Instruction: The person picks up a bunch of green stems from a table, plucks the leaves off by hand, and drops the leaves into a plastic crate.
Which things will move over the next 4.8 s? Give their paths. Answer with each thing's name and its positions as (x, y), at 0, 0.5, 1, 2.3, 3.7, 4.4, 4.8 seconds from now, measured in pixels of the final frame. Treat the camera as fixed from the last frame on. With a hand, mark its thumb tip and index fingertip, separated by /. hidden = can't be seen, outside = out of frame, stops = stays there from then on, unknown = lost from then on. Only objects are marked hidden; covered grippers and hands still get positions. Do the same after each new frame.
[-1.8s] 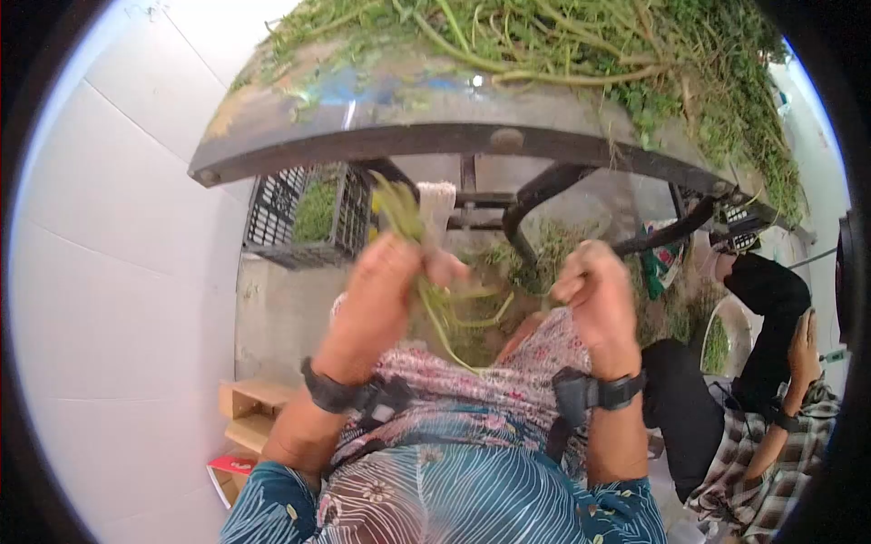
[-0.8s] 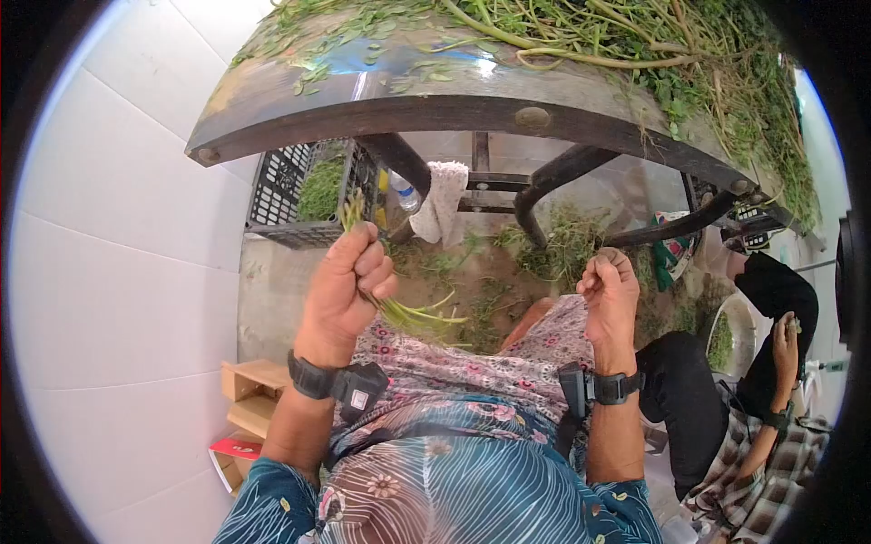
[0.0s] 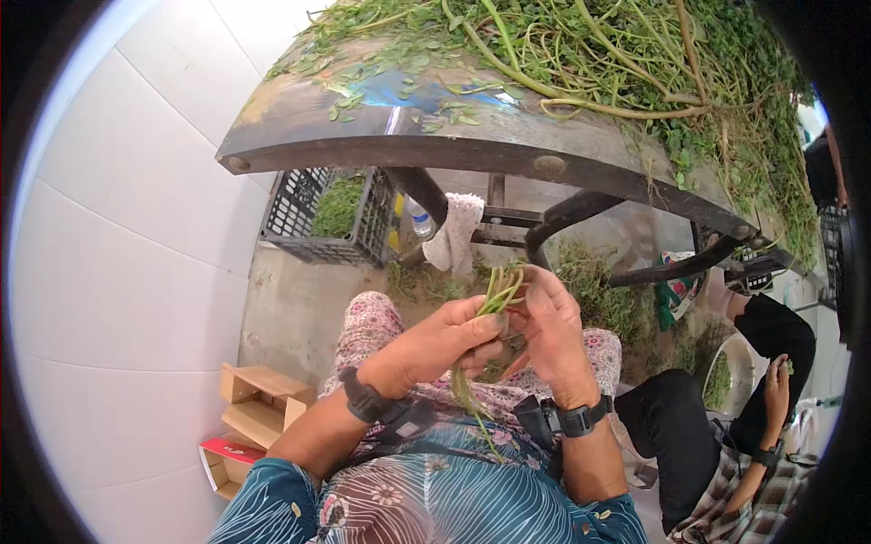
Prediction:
bunch of green stems: (483, 326) (481, 327) (482, 298) (441, 282) (620, 83) (627, 109) (625, 104)
branched plant stalk with root: (678, 112) (678, 112) (678, 112) (678, 112) (661, 64) (664, 94) (674, 102)
long leafy green stem: hidden hidden hidden (638, 41) outside (606, 1) (605, 3)
left hand: (502, 319)/(522, 317) (504, 323)/(509, 325) (494, 309)/(510, 303) (436, 208)/(425, 249) (647, 26)/(640, 43) (638, 35)/(637, 43) (638, 40)/(636, 49)
right hand: (535, 283)/(516, 271) (522, 303)/(519, 286) (534, 294)/(525, 262) (570, 304)/(554, 291) (695, 81)/(686, 46) (695, 104)/(690, 82) (700, 103)/(698, 93)

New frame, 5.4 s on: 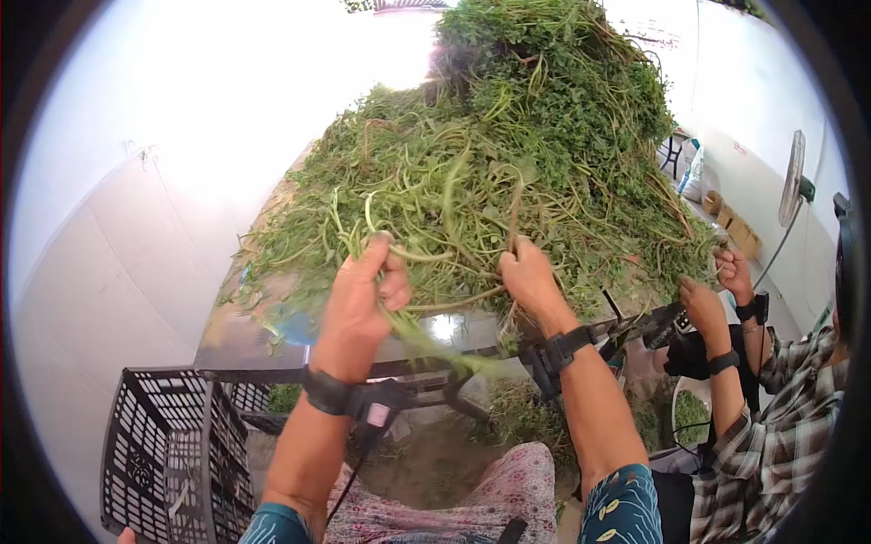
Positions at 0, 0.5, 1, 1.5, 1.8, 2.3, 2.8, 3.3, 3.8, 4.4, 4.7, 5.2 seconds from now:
bunch of green stems: (395, 313) (246, 343) (344, 397) (374, 446) (361, 466) (378, 449) (376, 466) (371, 461) (375, 458) (369, 446) (364, 446) (355, 454)
long leafy green stem: (388, 242) (188, 262) (313, 271) (371, 405) (390, 404) (357, 404) hidden hidden hidden hidden hidden hidden
left hand: (379, 242)/(387, 250) (203, 290)/(221, 282) (328, 343)/(344, 333) (374, 414)/(392, 411) (386, 488)/(397, 479) (405, 459)/(401, 450) (403, 476)/(401, 466) (392, 465)/(389, 460) (400, 456)/(396, 454) (393, 445)/(389, 442) (385, 444)/(383, 445) (355, 429)/(360, 437)
right hand: (505, 253)/(507, 251) (498, 253)/(500, 244) (495, 320)/(494, 281) (414, 437)/(413, 410) (449, 430)/(444, 423) (428, 461)/(420, 444) (421, 472)/(415, 459) (441, 464)/(437, 458) (454, 430)/(447, 427) (419, 465)/(415, 452) (429, 459)/(425, 452) (482, 432)/(473, 436)

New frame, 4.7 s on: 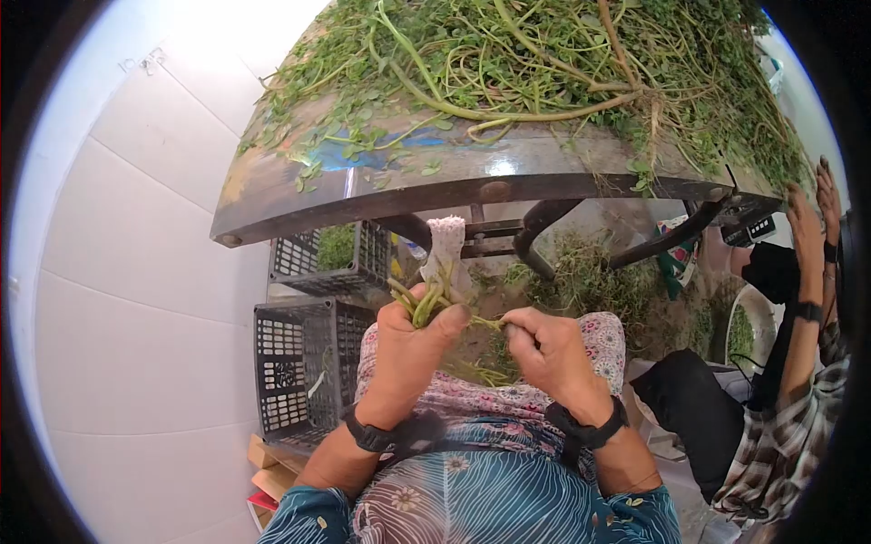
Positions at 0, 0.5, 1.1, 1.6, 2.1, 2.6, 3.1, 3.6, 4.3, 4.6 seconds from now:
bunch of green stems: (429, 310) (417, 324) (421, 342) (428, 341) (375, 335) (381, 340) (396, 338) (387, 330) (398, 332) (408, 328)
left hand: (462, 307)/(457, 308) (419, 286)/(425, 296) (409, 285)/(423, 295) (436, 323)/(443, 328) (354, 290)/(373, 289) (349, 281)/(369, 281) (381, 301)/(399, 297) (351, 284)/(370, 289) (380, 295)/(397, 300) (392, 298)/(411, 305)
right hand: (515, 329)/(510, 319) (576, 296)/(564, 299) (516, 336)/(503, 329) (456, 358)/(453, 348) (562, 292)/(549, 298) (508, 344)/(506, 332) (487, 346)/(482, 338) (520, 325)/(514, 327) (501, 346)/(506, 331) (485, 342)/(485, 323)

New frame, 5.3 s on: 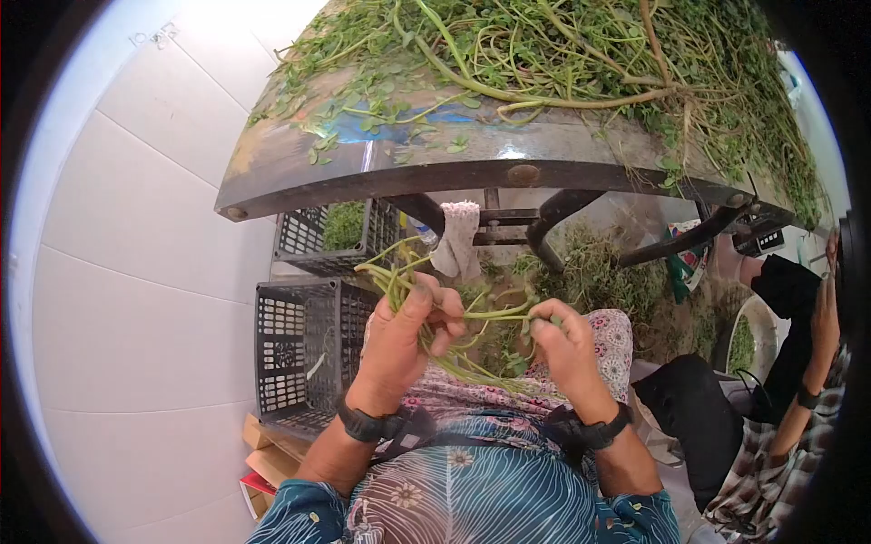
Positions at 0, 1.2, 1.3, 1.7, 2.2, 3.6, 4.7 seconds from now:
bunch of green stems: (429, 320) (423, 324) (399, 317) (407, 318) (389, 317) (397, 321) (405, 322)
left hand: (414, 284)/(432, 291) (416, 290)/(429, 301) (379, 276)/(394, 286) (390, 275)/(403, 290) (379, 279)/(396, 290) (371, 291)/(392, 308) (379, 284)/(400, 310)
right hand: (535, 324)/(531, 325) (553, 315)/(547, 309) (616, 286)/(608, 278) (570, 301)/(564, 297) (518, 299)/(514, 319) (513, 332)/(510, 313) (552, 309)/(555, 306)

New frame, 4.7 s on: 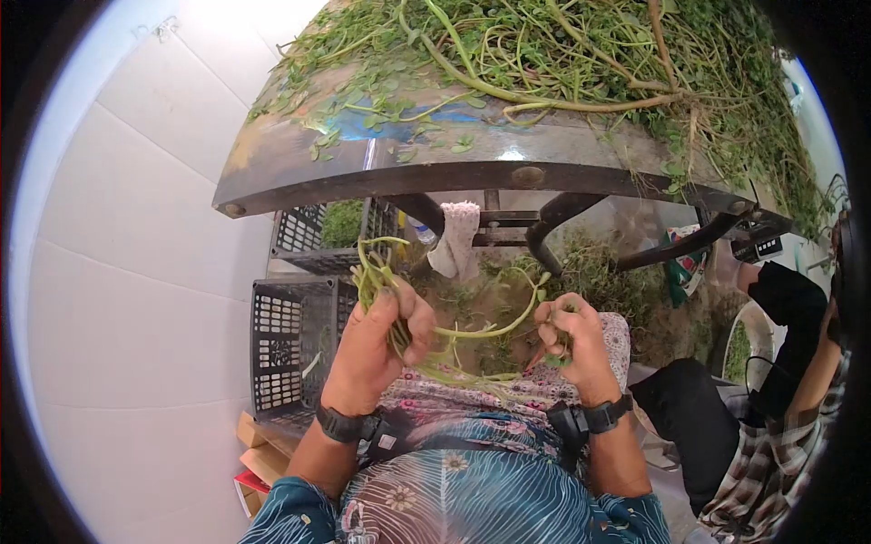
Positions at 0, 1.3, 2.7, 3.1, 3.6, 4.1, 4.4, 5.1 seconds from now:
bunch of green stems: (406, 324) (404, 331) (486, 316) (449, 322) (391, 317) (364, 315) (397, 310) (305, 308)
left hand: (380, 285)/(400, 311) (386, 295)/(401, 316) (356, 300)/(366, 302) (317, 306)/(328, 305) (332, 282)/(347, 286) (332, 295)/(357, 304) (370, 301)/(385, 291) (243, 305)/(252, 300)
right hand: (553, 313)/(556, 310) (588, 289)/(585, 289) (359, 271)/(363, 272) (438, 315)/(442, 311) (541, 312)/(539, 309) (615, 284)/(612, 276) (609, 288)/(605, 282) (571, 298)/(565, 297)

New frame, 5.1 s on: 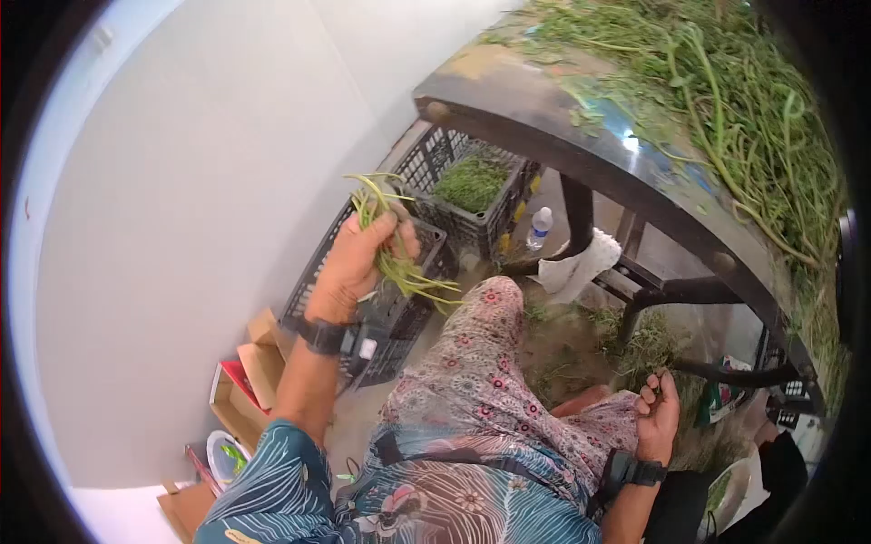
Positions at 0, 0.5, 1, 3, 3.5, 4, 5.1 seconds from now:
bunch of green stems: (389, 245) (372, 291) (403, 311) (403, 311) hidden hidden hidden
left hand: (394, 213)/(403, 214) (360, 264)/(339, 253) (399, 334)/(389, 320) unknown
right hand: (669, 374)/(663, 370) (635, 361)/(630, 361) (591, 349)/(588, 349) unknown

